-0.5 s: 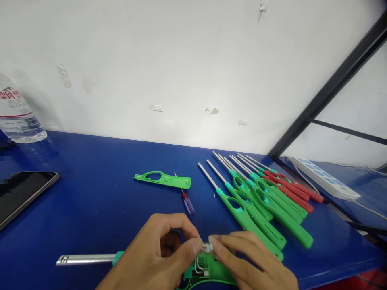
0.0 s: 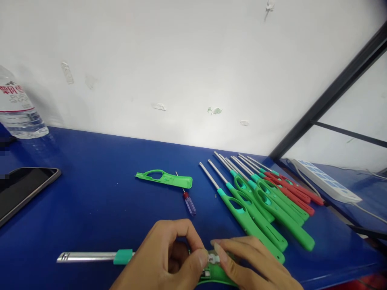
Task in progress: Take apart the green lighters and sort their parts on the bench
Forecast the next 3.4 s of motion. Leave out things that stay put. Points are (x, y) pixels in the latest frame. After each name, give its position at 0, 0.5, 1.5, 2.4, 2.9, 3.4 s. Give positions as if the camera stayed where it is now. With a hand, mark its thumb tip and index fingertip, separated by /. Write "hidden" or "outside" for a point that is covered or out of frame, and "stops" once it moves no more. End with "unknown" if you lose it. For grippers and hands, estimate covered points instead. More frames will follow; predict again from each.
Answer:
clear lighter fuel tank: hidden (221, 243) (213, 246) stops

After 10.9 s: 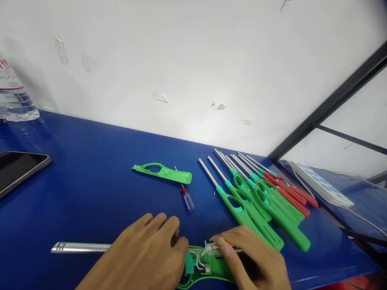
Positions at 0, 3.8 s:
clear lighter fuel tank: (219, 250) (201, 254)
right hand: (221, 243)/(216, 248) (211, 259)/(197, 251)

